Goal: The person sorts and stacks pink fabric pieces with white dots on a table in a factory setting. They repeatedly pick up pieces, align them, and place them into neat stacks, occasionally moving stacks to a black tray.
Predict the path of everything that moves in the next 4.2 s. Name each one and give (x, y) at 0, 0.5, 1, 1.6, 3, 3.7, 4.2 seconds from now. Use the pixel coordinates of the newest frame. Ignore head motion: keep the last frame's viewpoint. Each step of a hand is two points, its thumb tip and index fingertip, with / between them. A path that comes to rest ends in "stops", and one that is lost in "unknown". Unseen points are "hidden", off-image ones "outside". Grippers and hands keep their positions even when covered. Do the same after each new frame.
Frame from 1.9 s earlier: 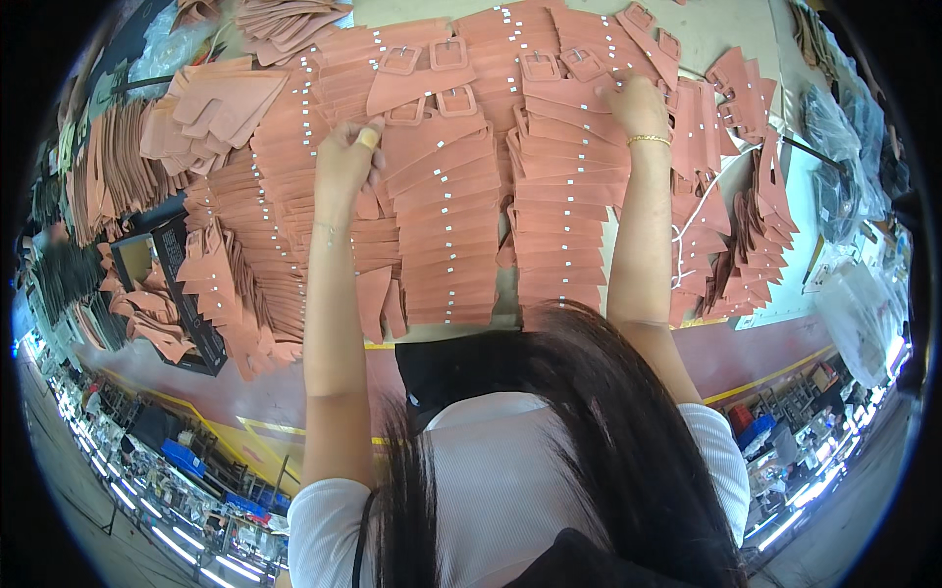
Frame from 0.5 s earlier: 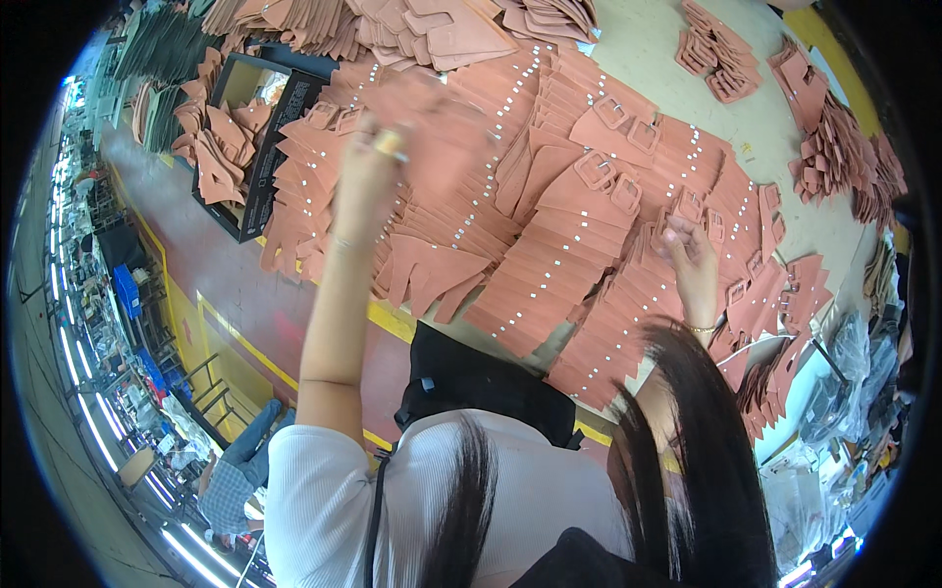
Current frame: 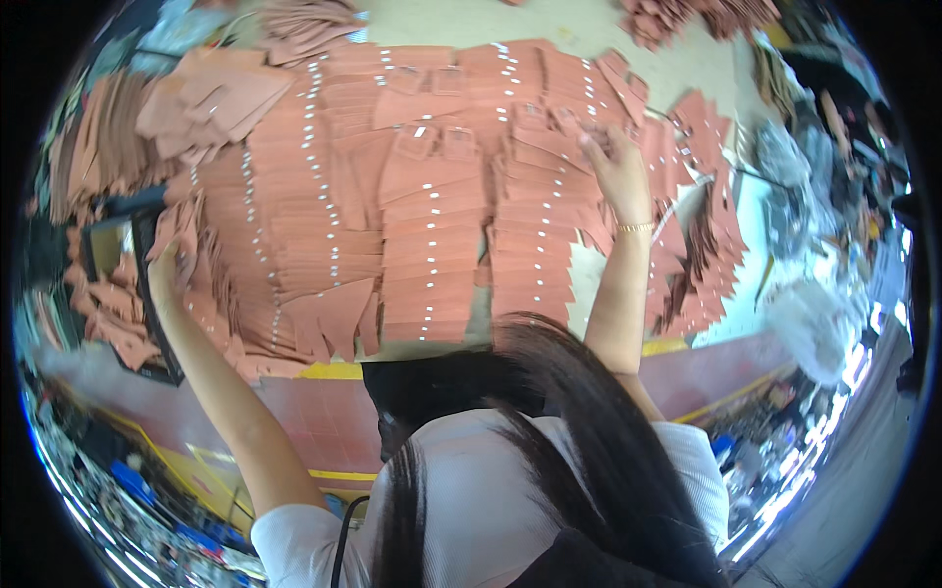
pink buckled fabric piece: (180, 235) (198, 196) hidden hidden hidden hidden hidden
pink buckled fabric piece: (551, 137) (544, 138) (545, 136) (516, 105) (180, 211) stops
left hand: (171, 240)/(178, 246) (202, 194)/(207, 205) (375, 177)/(372, 177) (413, 185)/(420, 178) (177, 193)/(176, 184) (193, 176)/(184, 162) (181, 216)/(170, 204)
right hand: (580, 139)/(586, 132) (575, 149)/(588, 144) (566, 152)/(588, 133) (537, 111)/(535, 105) (530, 151)/(536, 140) (570, 168)/(577, 159) (603, 167)/(601, 165)

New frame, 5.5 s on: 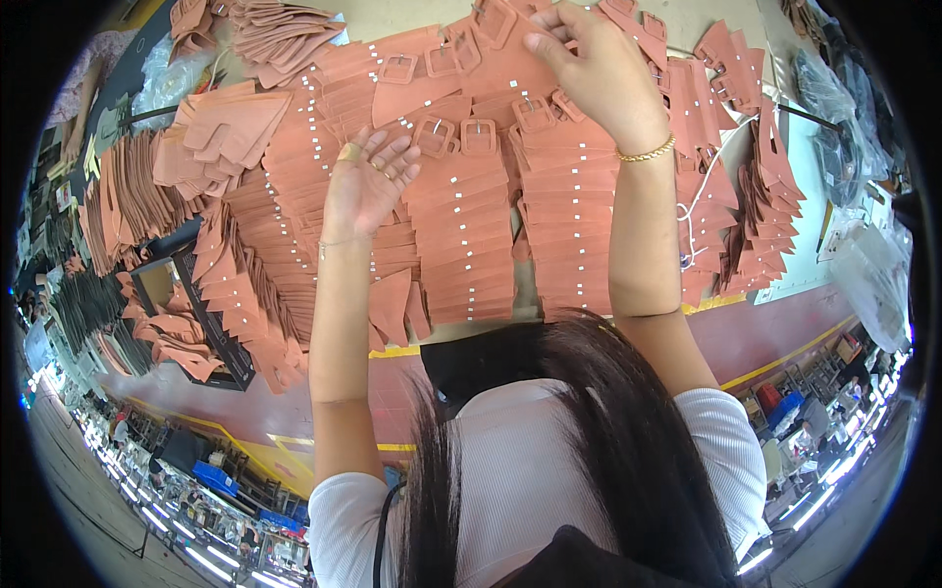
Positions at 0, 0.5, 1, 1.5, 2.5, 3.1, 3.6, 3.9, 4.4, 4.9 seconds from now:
pink buckled fabric piece: (508, 56) (503, 87) (447, 152) (373, 197) (339, 335) (340, 335) (334, 341) stops
left hand: (359, 132)/(386, 132) (410, 201)/(441, 198) (434, 170)/(452, 177) (379, 190)/(394, 193) (341, 337)/(343, 337) (343, 351)/(340, 349) (357, 319)/(358, 311) (360, 277)/(363, 271) (387, 195)/(393, 187) (430, 199)/(436, 186)
right hand: (534, 39)/(540, 29) (523, 76)/(533, 62) (484, 151)/(487, 146) (513, 141)/(517, 134) (536, 159)/(538, 137) (621, 134)/(624, 121) (601, 125)/(607, 108) (597, 122)/(606, 105) stops

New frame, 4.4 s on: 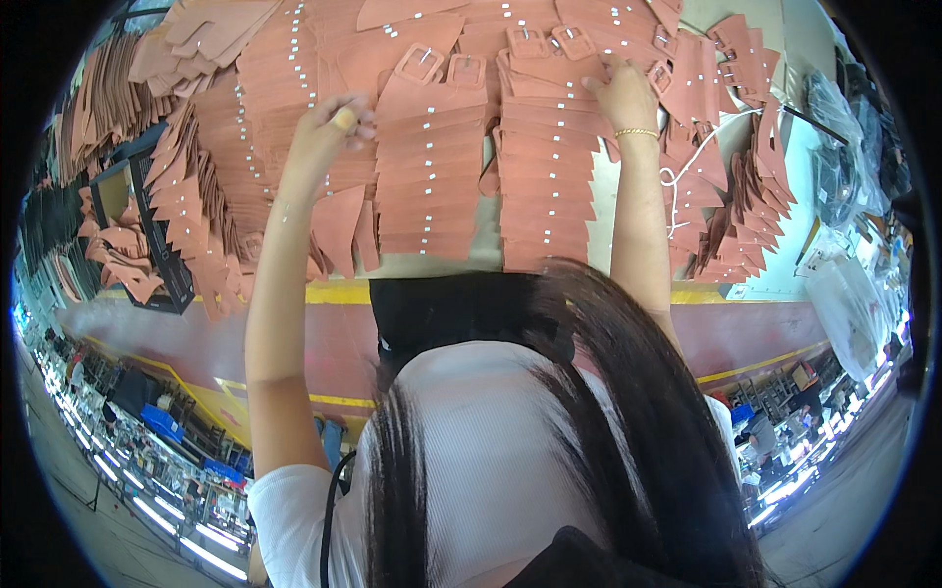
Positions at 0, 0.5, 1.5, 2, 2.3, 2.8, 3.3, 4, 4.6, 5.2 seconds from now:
pink buckled fabric piece: (405, 9) (405, 9) (405, 9) (405, 9) (405, 9) (405, 9) (405, 9) outside outside (415, 75)
left hand: (355, 101)/(365, 98) (401, 116)/(410, 106) (413, 180)/(420, 165) (412, 206)/(419, 190) (413, 217)/(420, 200) (417, 232)/(419, 211) (388, 136)/(398, 133) (381, 9)/(384, 17) (373, 2)/(381, 6) (383, 89)/(369, 77)

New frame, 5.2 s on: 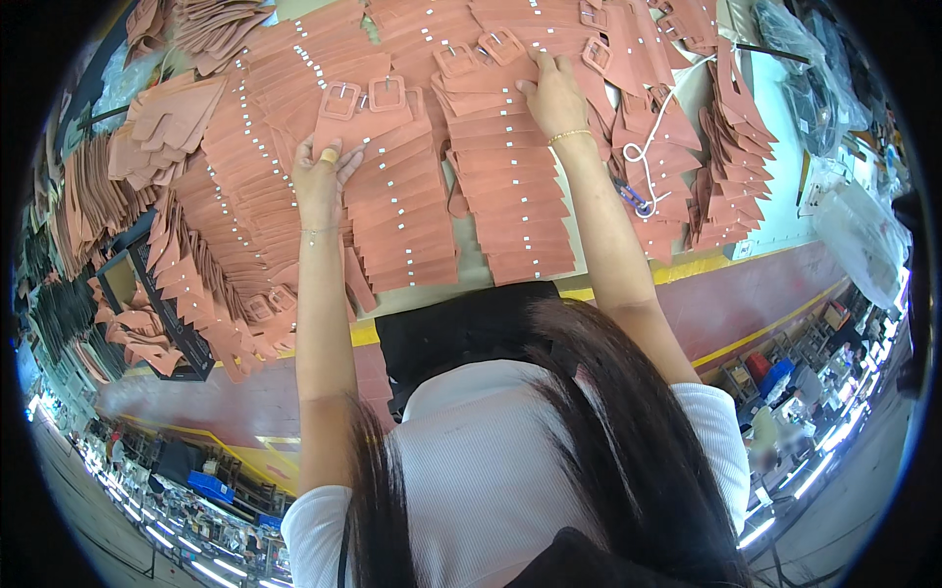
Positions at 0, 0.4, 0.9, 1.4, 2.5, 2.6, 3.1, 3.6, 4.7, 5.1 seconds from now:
left hand: (337, 141)/(324, 131) (338, 147)/(315, 142) (406, 157)/(405, 145) (448, 113)/(453, 117) (467, 134)/(458, 121) (469, 140)/(460, 123) (477, 165)/(481, 142) (489, 204)/(501, 171) (505, 236)/(509, 172) (504, 246)/(510, 197)
right hand: (522, 83)/(535, 53) (519, 82)/(534, 53) (519, 85)/(532, 56) (525, 78)/(533, 58) (512, 92)/(519, 80) (511, 97)/(517, 86) (514, 123)/(520, 107) (518, 152)/(520, 123) (537, 226)/(543, 194) (539, 237)/(548, 203)

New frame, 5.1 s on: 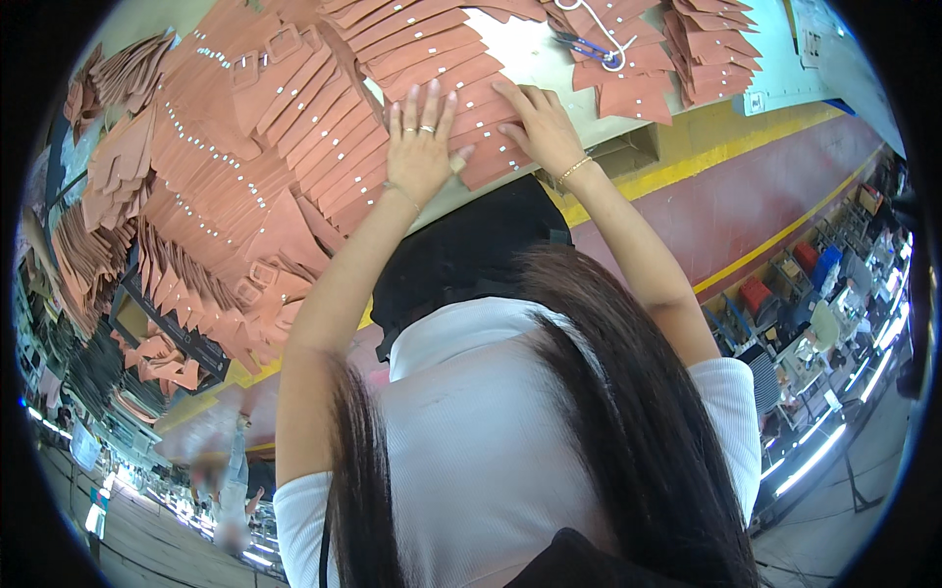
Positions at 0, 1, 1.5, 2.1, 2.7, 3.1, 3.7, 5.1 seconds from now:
left hand: (471, 149)/(454, 94) (497, 197)/(504, 160) (498, 190)/(494, 170) (503, 205)/(531, 193) (457, 176)/(448, 161) (460, 178)/(451, 164) unknown
right hand: (506, 128)/(500, 87) (520, 138)/(516, 107) (520, 132)/(517, 99) (518, 118)/(513, 92) (520, 120)/(518, 94) stops

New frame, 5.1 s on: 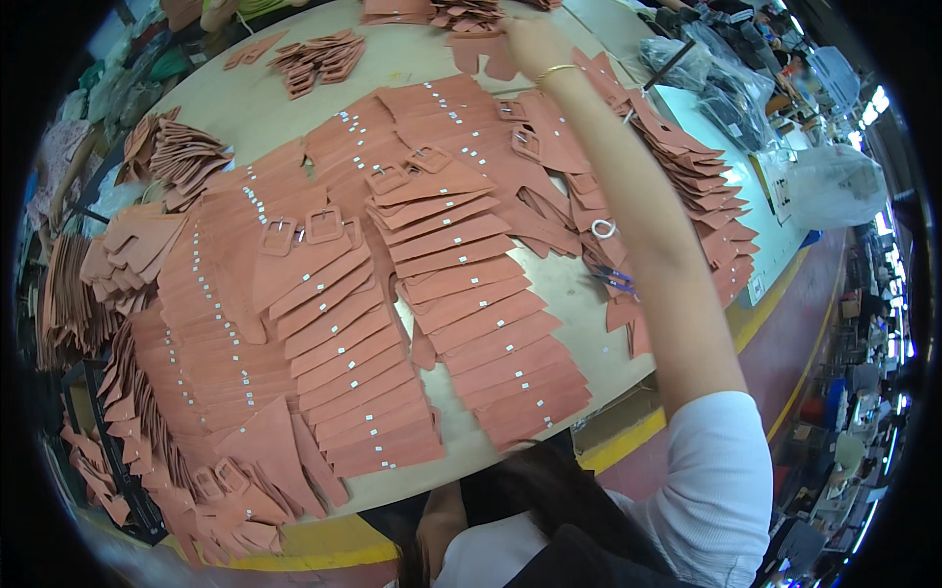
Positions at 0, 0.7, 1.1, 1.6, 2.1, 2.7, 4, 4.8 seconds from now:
pink buckled fabric piece: (486, 53) (372, 123) (406, 172) stops
right hand: (506, 40)/(503, 35) (441, 105)/(428, 96) (458, 178)/(448, 168) (485, 206)/(469, 184) (599, 326)/(588, 313) (593, 340)/(583, 325) (596, 353)/(589, 338) (267, 162)/(229, 157)

